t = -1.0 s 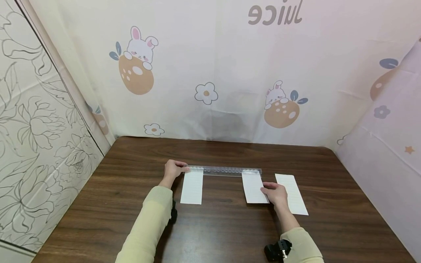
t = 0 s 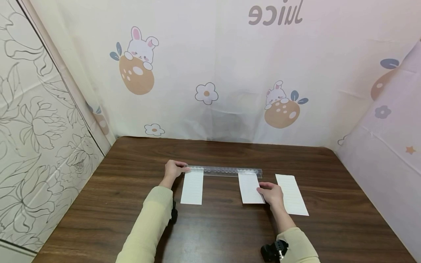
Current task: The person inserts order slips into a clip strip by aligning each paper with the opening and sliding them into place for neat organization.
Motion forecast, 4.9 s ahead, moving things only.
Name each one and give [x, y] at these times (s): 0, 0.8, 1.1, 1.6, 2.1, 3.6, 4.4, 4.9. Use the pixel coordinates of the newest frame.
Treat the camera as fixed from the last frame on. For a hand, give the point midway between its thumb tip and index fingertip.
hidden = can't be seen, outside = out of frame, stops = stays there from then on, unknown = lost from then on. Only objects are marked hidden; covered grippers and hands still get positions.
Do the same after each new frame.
white lined order slip: [251, 186] [247, 186] [245, 186] [242, 186] [239, 187] [230, 186] [225, 186] [223, 185]
right hand: [267, 188] [263, 188] [261, 188] [258, 187] [255, 188] [245, 187] [241, 187] [238, 186]

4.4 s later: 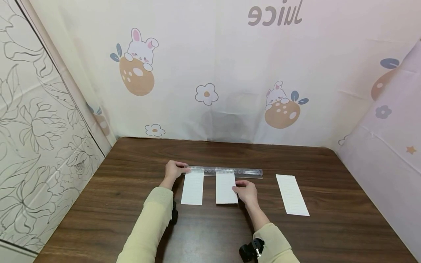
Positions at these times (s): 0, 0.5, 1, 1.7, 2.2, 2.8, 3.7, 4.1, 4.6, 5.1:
white lined order slip: [226, 186] [223, 185] [221, 186] [217, 186] stops
right hand: [241, 187] [238, 186] [236, 187] [232, 186] [230, 186] [229, 186] [228, 185] [230, 186] [235, 188] [252, 189]

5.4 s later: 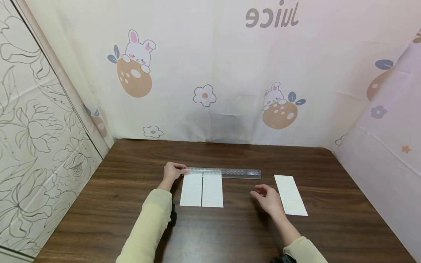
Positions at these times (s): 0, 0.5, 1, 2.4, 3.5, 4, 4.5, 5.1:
right hand: [261, 191] [280, 191] [295, 190] [299, 195] [303, 194] [309, 192] stops

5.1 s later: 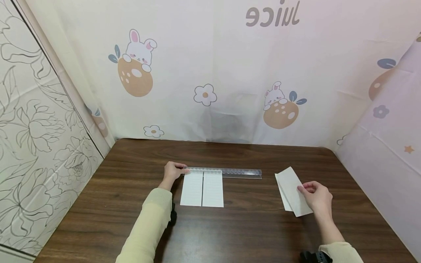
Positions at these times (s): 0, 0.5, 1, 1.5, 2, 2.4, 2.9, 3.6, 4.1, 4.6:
white lined order slip: [295, 191] [287, 192] [278, 193] [271, 192] [267, 192] [265, 191] [261, 190] [259, 189] stops
right hand: [310, 189] [303, 188] [293, 188] [287, 190] [282, 190] [280, 189] [277, 188] [274, 188] stops

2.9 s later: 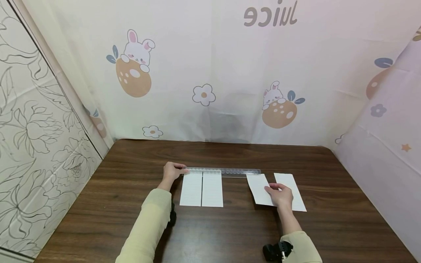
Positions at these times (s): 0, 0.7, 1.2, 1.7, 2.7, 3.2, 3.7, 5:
white lined order slip: [261, 189] [259, 188] [257, 187] [256, 187] [251, 187] [249, 187] [247, 187] [242, 187]
right hand: [276, 188] [273, 187] [271, 186] [270, 186] [265, 186] [263, 186] [262, 186] [256, 186]

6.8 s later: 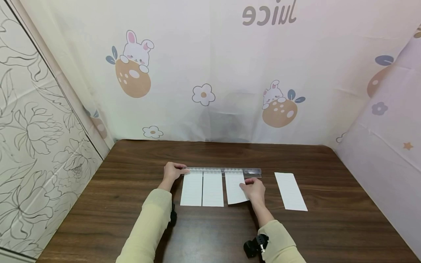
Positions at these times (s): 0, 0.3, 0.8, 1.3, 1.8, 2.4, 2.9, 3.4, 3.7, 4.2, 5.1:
right hand: [250, 185] [249, 185] [248, 185] [247, 184] [247, 184] [254, 184] [272, 185] [286, 189] [295, 190] [301, 190] [303, 193]

